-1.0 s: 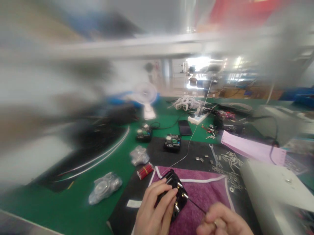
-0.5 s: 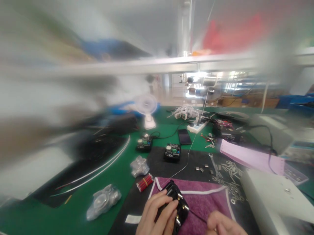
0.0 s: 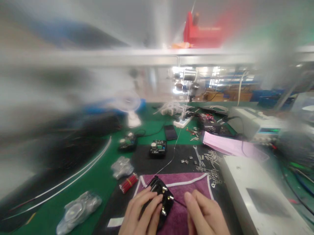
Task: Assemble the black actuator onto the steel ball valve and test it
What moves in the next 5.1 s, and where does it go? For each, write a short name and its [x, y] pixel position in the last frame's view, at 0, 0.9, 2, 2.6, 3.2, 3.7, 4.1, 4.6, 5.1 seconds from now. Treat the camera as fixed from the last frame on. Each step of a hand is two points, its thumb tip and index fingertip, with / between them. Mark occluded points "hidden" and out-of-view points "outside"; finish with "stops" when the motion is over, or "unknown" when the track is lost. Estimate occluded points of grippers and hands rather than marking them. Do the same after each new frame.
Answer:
thin black hex key: [183, 205] [186, 206] [182, 205] [180, 207] [181, 202] [183, 203] [185, 205] [182, 198] [179, 196]
right hand: [185, 195]/[190, 222] [195, 200]/[196, 220] [183, 213]/outside [190, 197]/[187, 226] [193, 209]/[186, 201] [193, 213]/[199, 231] [196, 212]/outside [199, 208]/[195, 223] [191, 204]/[187, 196]

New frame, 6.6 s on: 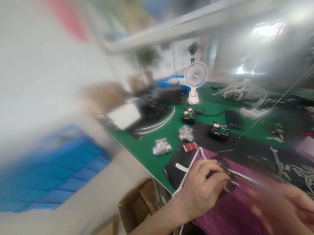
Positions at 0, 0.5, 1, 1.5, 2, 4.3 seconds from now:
left hand: [224, 184]/[230, 178] [223, 183]/[230, 176] [221, 183]/[229, 177] [219, 181]/[228, 176] [221, 182]/[229, 176] [222, 178]/[229, 172]

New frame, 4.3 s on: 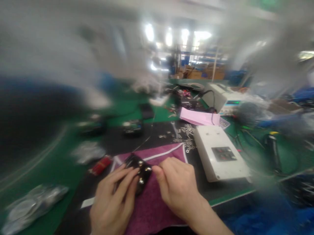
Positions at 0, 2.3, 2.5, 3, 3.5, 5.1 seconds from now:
steel ball valve: [84, 157] [84, 157] [87, 152] [89, 171] [142, 195] hidden
clear plastic bag: [84, 157] [84, 157] [87, 152] [89, 169] [142, 193] hidden
left hand: [135, 179]/[137, 171] [57, 175]/[40, 165] [94, 151]/[78, 142] [81, 169]/[77, 147] [144, 204]/[119, 188] unknown
right hand: [156, 169]/[162, 179] [175, 166]/[177, 161] [175, 166]/[177, 162] [174, 175]/[174, 169] [183, 221]/[184, 214] [79, 212]/[78, 203]

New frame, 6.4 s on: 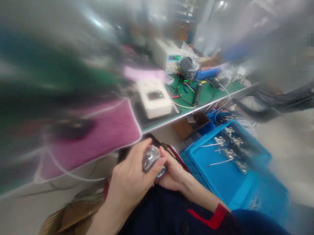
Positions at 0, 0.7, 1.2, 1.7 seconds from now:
steel ball valve: [154, 161] [172, 141] [175, 141] [174, 141]
clear plastic bag: [154, 161] [172, 140] [175, 141] [174, 141]
left hand: [160, 160]/[151, 141] [166, 151]/[157, 136] [168, 150]/[161, 137] [168, 153]/[169, 149]
right hand: [161, 146]/[142, 153] [178, 136]/[177, 133] [179, 138]/[179, 132] [183, 132]/[171, 134]

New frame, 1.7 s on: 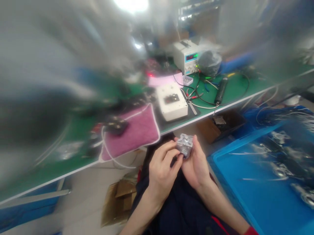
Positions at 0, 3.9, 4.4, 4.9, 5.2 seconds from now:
steel ball valve: [185, 145] [178, 149] [179, 151] [177, 151] [176, 156]
clear plastic bag: [185, 144] [178, 148] [175, 149] [173, 150] [172, 153]
left hand: [178, 156]/[179, 152] [166, 146]/[167, 145] [160, 139]/[164, 144] [172, 151]/[168, 138] [163, 139]/[168, 143]
right hand: [195, 136]/[183, 137] [170, 160]/[180, 141] [177, 156]/[185, 141] [174, 159]/[184, 140] [173, 169]/[180, 143]

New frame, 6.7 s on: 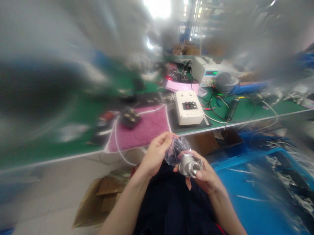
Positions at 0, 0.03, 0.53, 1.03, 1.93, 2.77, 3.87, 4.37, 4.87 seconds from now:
steel ball valve: [190, 166] [190, 166] [200, 171] [189, 163] [228, 155] [230, 152] [148, 126] [151, 124] [150, 122]
clear plastic bag: [177, 149] [177, 151] [183, 151] [179, 145] [195, 148] hidden hidden hidden hidden
left hand: [175, 135]/[178, 139] [174, 137]/[178, 140] [189, 145]/[188, 154] [183, 137]/[183, 146] [200, 150]/[195, 148] unknown
right hand: [197, 174]/[183, 154] [196, 173]/[182, 153] [206, 155]/[190, 154] [194, 152]/[185, 152] [236, 147]/[224, 144] [236, 145]/[225, 143] [148, 130]/[148, 119] [152, 123]/[154, 117] [155, 119]/[154, 114]

